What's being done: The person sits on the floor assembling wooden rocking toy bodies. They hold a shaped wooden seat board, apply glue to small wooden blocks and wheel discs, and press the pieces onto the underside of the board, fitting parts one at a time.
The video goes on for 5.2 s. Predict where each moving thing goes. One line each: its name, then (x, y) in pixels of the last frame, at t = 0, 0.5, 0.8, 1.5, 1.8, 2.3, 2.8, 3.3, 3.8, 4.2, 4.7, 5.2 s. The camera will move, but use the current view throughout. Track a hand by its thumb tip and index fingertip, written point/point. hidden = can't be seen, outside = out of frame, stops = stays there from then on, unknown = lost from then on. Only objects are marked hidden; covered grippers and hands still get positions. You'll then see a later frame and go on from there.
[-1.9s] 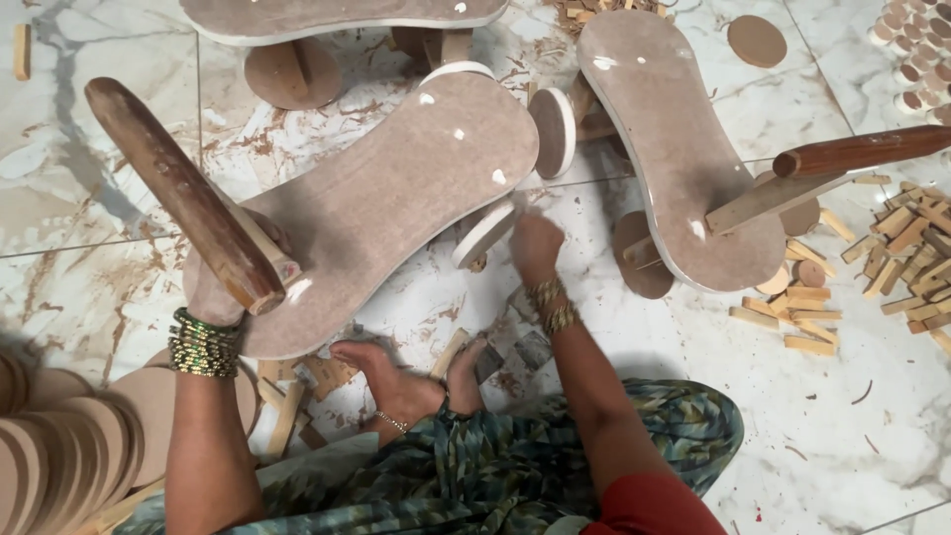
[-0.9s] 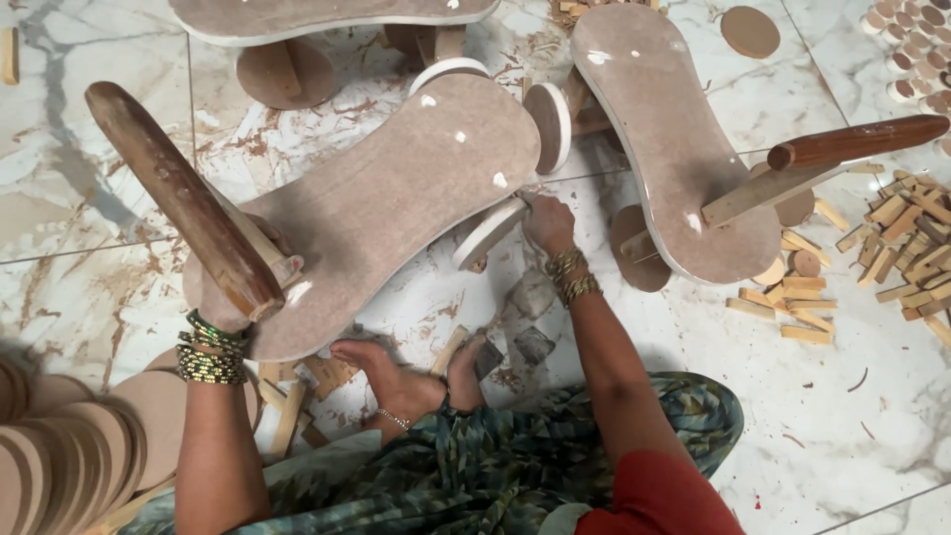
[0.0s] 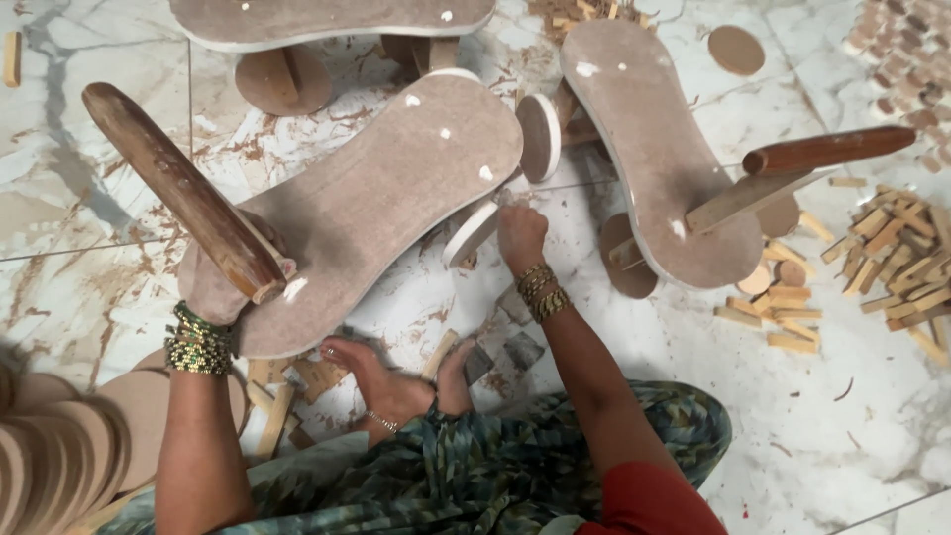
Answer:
wooden ride-on toy with handlebar: (352, 213) (354, 219) (353, 223) (353, 221) (355, 226) (359, 230) (360, 230) (346, 218) (344, 220) (344, 223) (346, 223) (343, 215)
small worn piece of sandpaper: (508, 201) (511, 197) (505, 208) (517, 210) (506, 219) (522, 229) (546, 219) (501, 225) (490, 250) (508, 243) (494, 262) (502, 258)
left hand: (290, 277)/(269, 234) (300, 281)/(269, 242) (285, 281)/(257, 250) (277, 279)/(262, 248) (270, 279)/(258, 247) (267, 275)/(259, 244) (299, 267)/(260, 262) (248, 249)/(206, 246) (458, 297)/(440, 264) (476, 274)/(446, 240) (476, 272)/(447, 236) (481, 256)/(447, 216)
right hand: (504, 214)/(504, 220) (503, 212)/(505, 215) (501, 219)/(502, 220) (513, 228)/(508, 207) (504, 224)/(507, 229) (520, 244)/(520, 217) (533, 224)/(535, 204) (490, 221)/(501, 212) (488, 247)/(493, 232) (502, 243)/(505, 232) (481, 260)/(495, 247) (488, 264)/(491, 253)

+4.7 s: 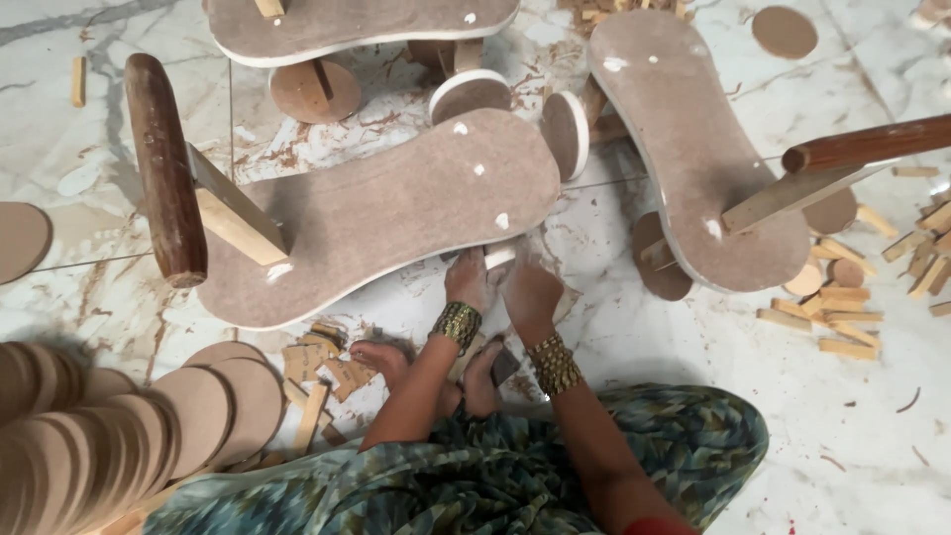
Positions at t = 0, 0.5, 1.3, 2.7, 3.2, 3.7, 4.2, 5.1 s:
wooden ride-on toy with handlebar: (377, 218) (374, 211) (397, 212) (394, 210) (389, 214) (388, 214) (382, 215) (376, 217)
small worn piece of sandpaper: (525, 256) (534, 251) (536, 237) (541, 241) (547, 236) (548, 246) (535, 267) (540, 240)
left hand: (506, 266)/(476, 230) (510, 249)/(476, 210) (524, 262)/(491, 229) (515, 265)/(488, 226) (514, 271)/(487, 232) (514, 273)/(486, 232) (507, 272)/(484, 235) (473, 242)/(445, 218)
right hand: (512, 254)/(526, 240) (519, 257)/(522, 247) (525, 238)/(533, 234) (539, 264)/(537, 226) (548, 269)/(539, 235) (547, 275)/(545, 234) (537, 279)/(535, 256) (539, 253)/(537, 232)

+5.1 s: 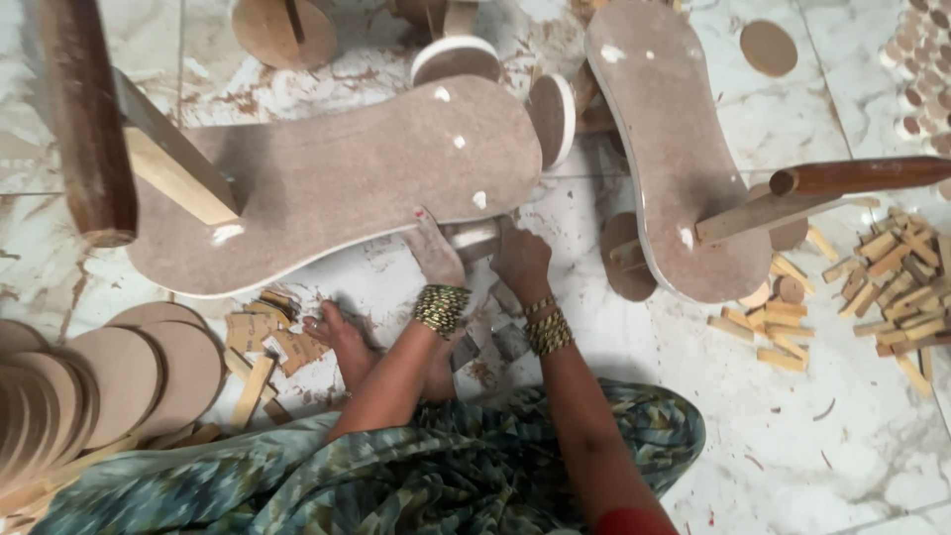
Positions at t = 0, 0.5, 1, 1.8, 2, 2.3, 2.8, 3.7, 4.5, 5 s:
wooden ride-on toy with handlebar: (336, 181) (349, 161) (323, 156) (395, 168) (394, 142) (370, 141) (366, 143) (370, 164) stops
small worn piece of sandpaper: (507, 226) hidden hidden (506, 226) (488, 222) (457, 240) (452, 253) (442, 277) (444, 271) (445, 266)
left hand: (438, 220)/(411, 191) (408, 204)/(430, 244) (306, 209)/(301, 207) (377, 258)/(386, 229) (351, 185)/(349, 172) (296, 185)/(279, 169) (305, 207)/(285, 179) (274, 212)/(274, 192) (264, 195)/(274, 182) (264, 194)/(274, 182)
right hand: (504, 239)/(504, 216) (476, 291)/(484, 273) (408, 300)/(402, 288) (491, 232)/(499, 231) (470, 227)/(477, 212) (457, 245)/(454, 228) (424, 219)/(429, 212) (442, 291)/(442, 274) (429, 241)/(439, 236) (442, 279)/(438, 268)

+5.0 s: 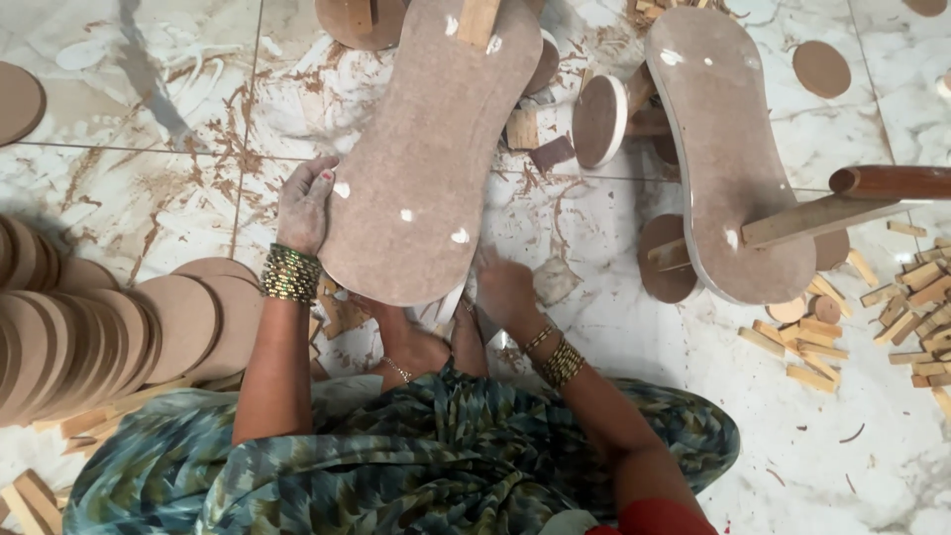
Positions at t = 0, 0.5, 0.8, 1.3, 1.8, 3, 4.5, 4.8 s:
left hand: (330, 169)/(339, 158) (348, 183)/(351, 188) (350, 179)/(354, 187) (348, 185)/(349, 198) (348, 179)/(351, 189) (339, 196)/(351, 199) (320, 224)/(347, 198) (320, 221)/(347, 201)
right hand: (482, 268)/(479, 256) (476, 275)/(476, 254) (461, 250)/(474, 230) (475, 253)/(481, 237) (498, 266)/(486, 239) (482, 265)/(483, 248) (485, 274)/(480, 259) (478, 230)/(466, 221)

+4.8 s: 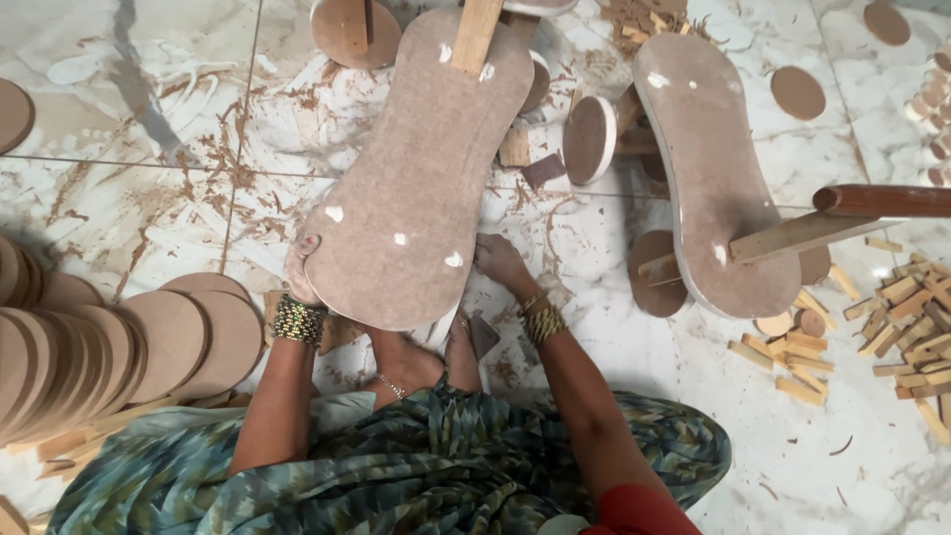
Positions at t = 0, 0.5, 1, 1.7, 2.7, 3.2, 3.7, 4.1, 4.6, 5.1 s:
wooden ride-on toy with handlebar: (421, 166) (419, 173) (405, 153) (404, 158) (397, 147) (353, 138) (351, 158) (409, 160) (392, 172) (427, 187)
small worn piece of sandpaper: hidden hidden (500, 255) (460, 241) (445, 237) (555, 222) hidden hidden hidden (365, 373)
left hand: (311, 235)/(339, 215) (305, 232)/(330, 211) (283, 250)/(281, 236) (437, 277)/(429, 259) (427, 281)/(421, 249) (330, 274)/(306, 227) (324, 270)/(272, 225) (336, 181)/(304, 145) (490, 253)/(443, 214) (463, 271)/(454, 224)
right hand: (470, 244)/(458, 236) (458, 253)/(450, 245) (502, 246)/(490, 240) (459, 255)/(450, 238) (448, 243)/(438, 227) (558, 213)/(552, 215) (535, 150)/(528, 145) (514, 270)/(517, 260) (455, 322)/(479, 305) (370, 370)/(366, 341)

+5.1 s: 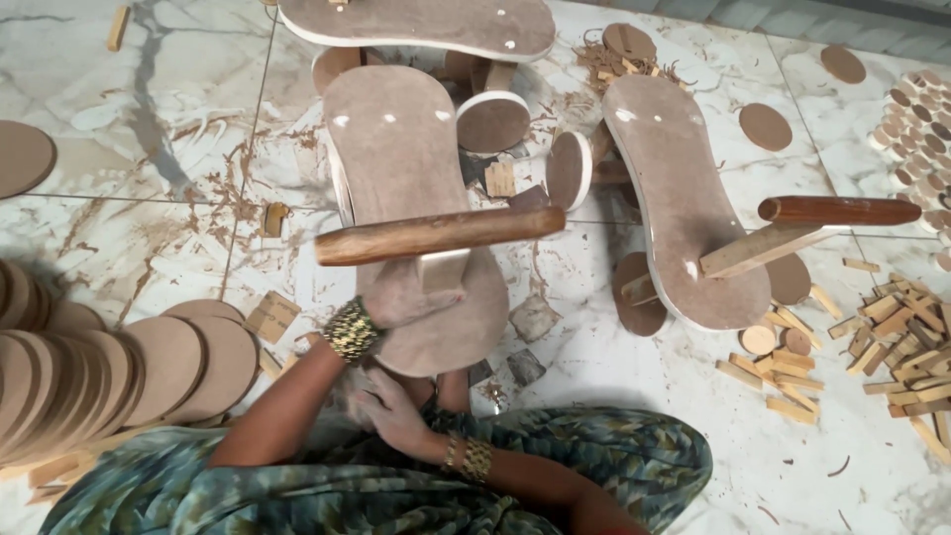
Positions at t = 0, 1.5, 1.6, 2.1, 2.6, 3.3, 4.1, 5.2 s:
wooden ride-on toy with handlebar: (416, 215) (393, 193) (394, 193) (434, 221) (437, 200) (413, 210) (393, 225) (394, 229)
small worn piece of sandpaper: (357, 398) (452, 170) (456, 173) (513, 203) (543, 197) (545, 244) (541, 268) (538, 283)
left hand: (450, 294)/(442, 251) (432, 272)/(402, 235) (432, 272)/(404, 236) (442, 307)/(426, 265) (397, 266)/(390, 216) (352, 238)/(341, 210) (515, 286)/(501, 253) (521, 297)/(498, 265)
right hand: (361, 395)/(358, 367) (454, 167)/(443, 153) (457, 186)/(451, 164) (524, 191)/(527, 167) (539, 200)/(547, 179) (545, 252)/(545, 252) (525, 293)/(530, 263) (535, 296)/(535, 268)

